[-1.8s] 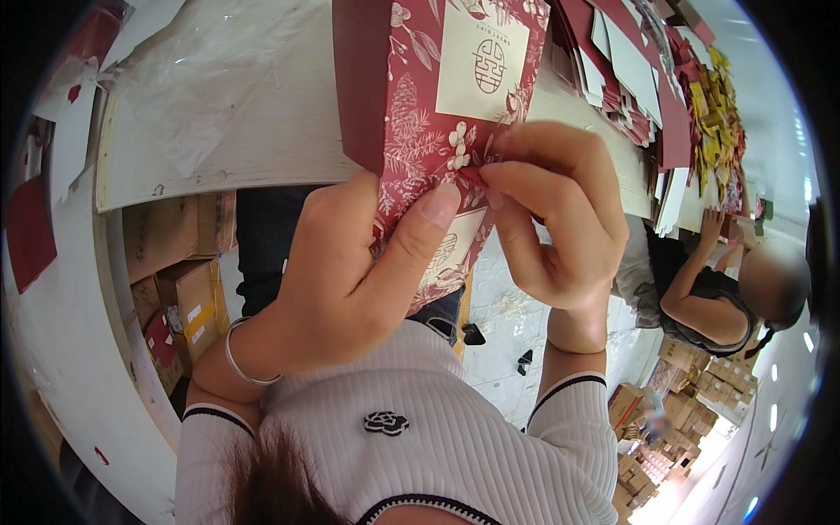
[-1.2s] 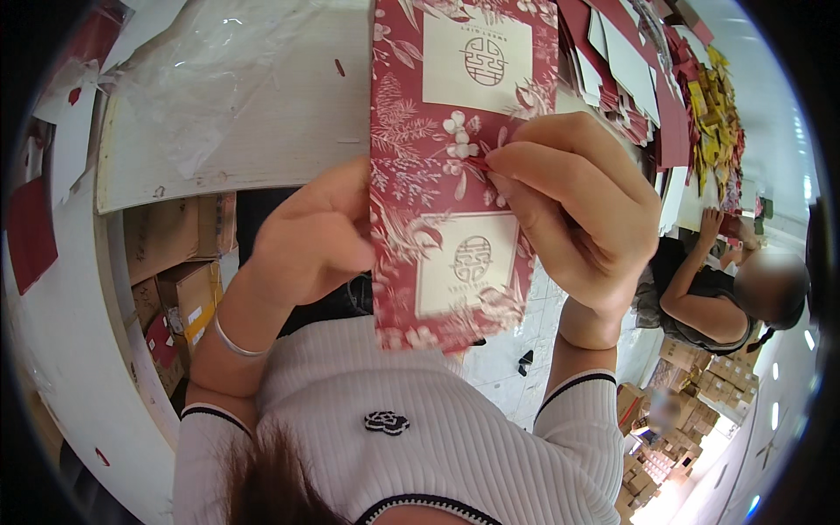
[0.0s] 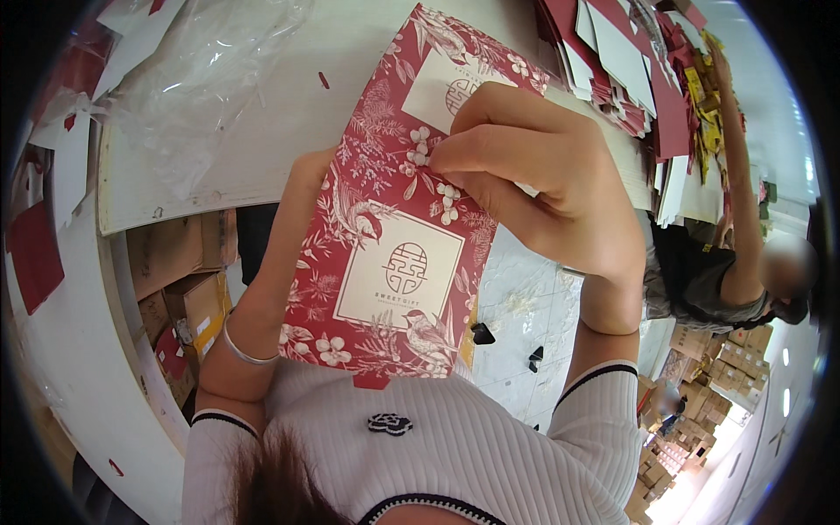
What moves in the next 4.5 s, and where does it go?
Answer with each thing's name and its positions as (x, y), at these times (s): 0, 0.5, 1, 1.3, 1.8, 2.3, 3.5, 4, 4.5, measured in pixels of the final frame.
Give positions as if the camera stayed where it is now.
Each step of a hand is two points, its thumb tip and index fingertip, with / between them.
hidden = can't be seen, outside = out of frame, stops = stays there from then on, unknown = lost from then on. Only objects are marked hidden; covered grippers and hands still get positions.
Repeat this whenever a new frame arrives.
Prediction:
red floral gift box: (413, 190) (423, 187) (416, 183) (408, 172) (473, 217) (471, 28) hidden hidden hidden
red ribbon handle: (492, 152) (490, 137) (487, 121) (480, 115) (505, 86) outside hidden hidden hidden
red floral gift box: hidden hidden hidden hidden hidden (691, 49) (557, 7) (653, 17) (558, 73)
left hand: (392, 190)/(388, 168) (393, 181)/(396, 165) (421, 202)/(426, 172) (422, 197)/(421, 157) (434, 179)/(432, 138) outside (404, 72)/(409, 75) (445, 100)/outside (401, 55)/outside
right hand: (466, 173)/(453, 163) (457, 167)/(449, 156) (456, 149)/(438, 114) (462, 99)/(450, 79) outside (591, 301)/(588, 18) outside (703, 20)/(708, 11) (542, 34)/outside

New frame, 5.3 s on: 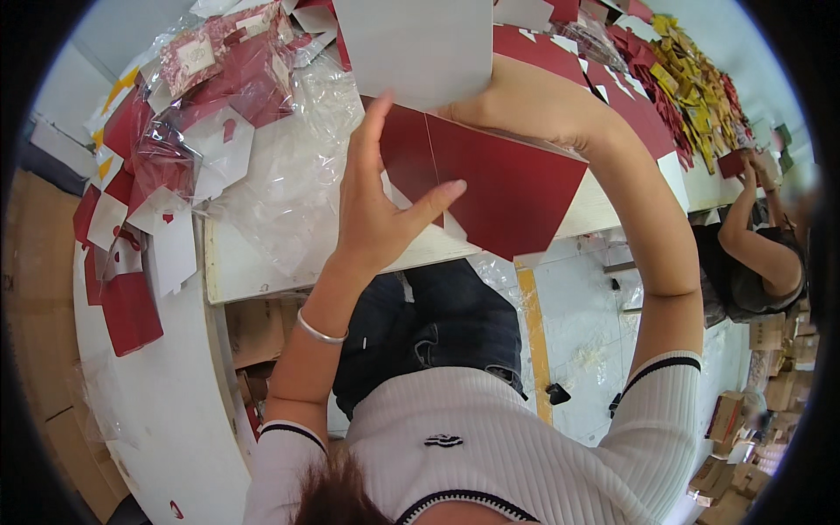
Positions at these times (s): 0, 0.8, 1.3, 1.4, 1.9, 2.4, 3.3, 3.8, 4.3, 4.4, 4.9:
red floral gift box: (459, 144) (421, 146) (439, 153) (430, 138) (448, 124) (431, 142) (452, 135) (428, 119) (404, 140) (418, 142) (450, 164)
left hand: (463, 194)/(382, 94) (349, 84)/(353, 79) (420, 204)/(405, 115) (416, 197)/(388, 111) (414, 157)/(392, 74) (375, 153)/(375, 102) (394, 142)/(376, 83) (414, 141)/(417, 87) (413, 183)/(336, 103) (424, 206)/(351, 116) (383, 193)/(339, 133)
right hand: (426, 108)/(407, 87) (491, 112)/(461, 85) (497, 109)/(451, 120) (507, 105)/(458, 104) (476, 126)/(507, 58) (570, 162)/(506, 76) (499, 147)/(475, 93) (468, 131)/(466, 94) (458, 188)/(471, 133) (453, 204)/(469, 128) (470, 136)/(459, 96)

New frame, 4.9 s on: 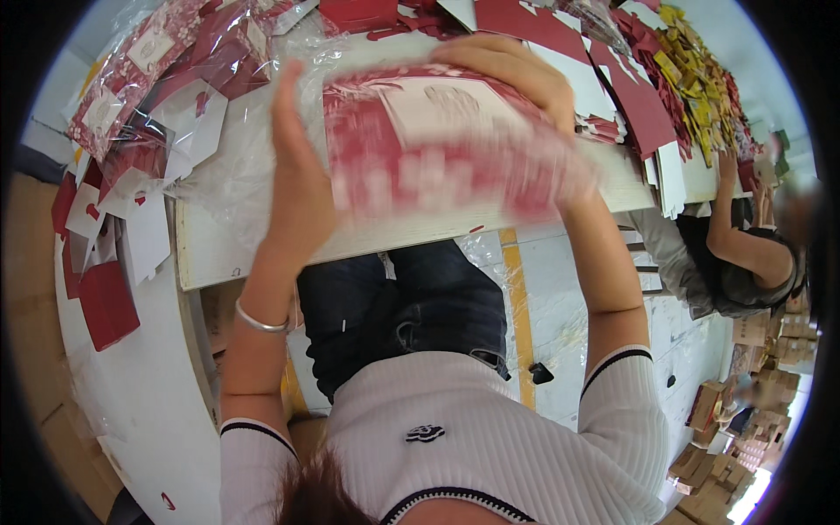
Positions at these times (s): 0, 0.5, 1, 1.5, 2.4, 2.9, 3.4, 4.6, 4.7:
red floral gift box: (440, 138) (341, 185) (388, 225) (357, 175) (395, 165) stops
red ribbon handle: hidden hidden hidden outside (413, 174) (422, 218) (449, 190) (422, 204) (439, 168)
left hand: (363, 168)/(316, 101) (324, 224)/(331, 195) (376, 281)/(378, 246) (360, 214)/(359, 184) (420, 209)/(396, 159) (344, 210)/(376, 196) (432, 181)/(419, 132) (394, 213)/(380, 221) (380, 215)/(369, 226)
right hand: (464, 107)/(454, 61) (435, 192)/(405, 174) (424, 29)/(425, 20) outside (485, 119)/(472, 132) (538, 191)/(495, 118) (474, 159)/(452, 123) (440, 194)/(430, 184) (445, 180)/(436, 170)

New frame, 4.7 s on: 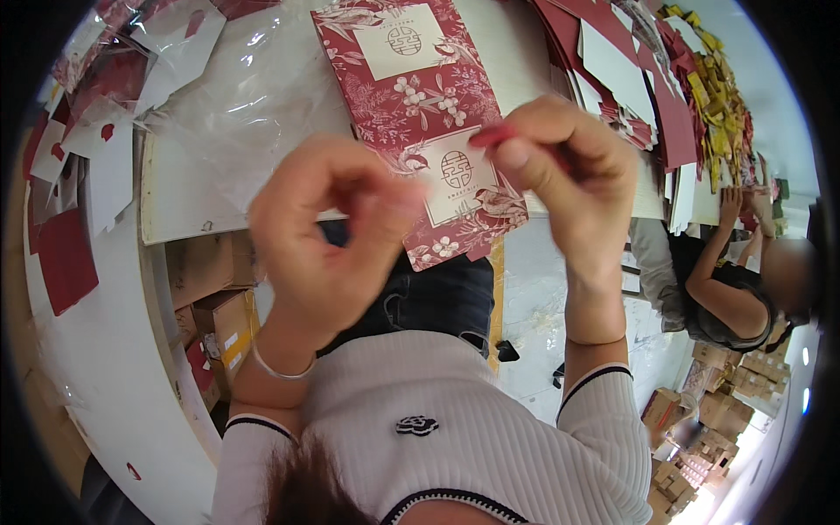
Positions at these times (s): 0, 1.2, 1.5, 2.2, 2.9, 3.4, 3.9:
red floral gift box: (423, 118) (432, 156) (432, 165) (444, 167) (442, 162) (461, 213) (570, 22)
red ribbon handle: (496, 136) (505, 121) (507, 117) (479, 122) (460, 115) (487, 106) hidden
left hand: (413, 181)/(394, 193) (380, 169)/(427, 130) (405, 170)/(423, 133) (411, 153)/(431, 144) (378, 205)/(371, 167) (370, 92)/(384, 77) outside
right hand: (501, 152)/(493, 138) (479, 121)/(461, 113) (476, 132)/(474, 130) (458, 131)/(445, 124) (469, 118)/(446, 103) outside (647, 78)/(610, 24)

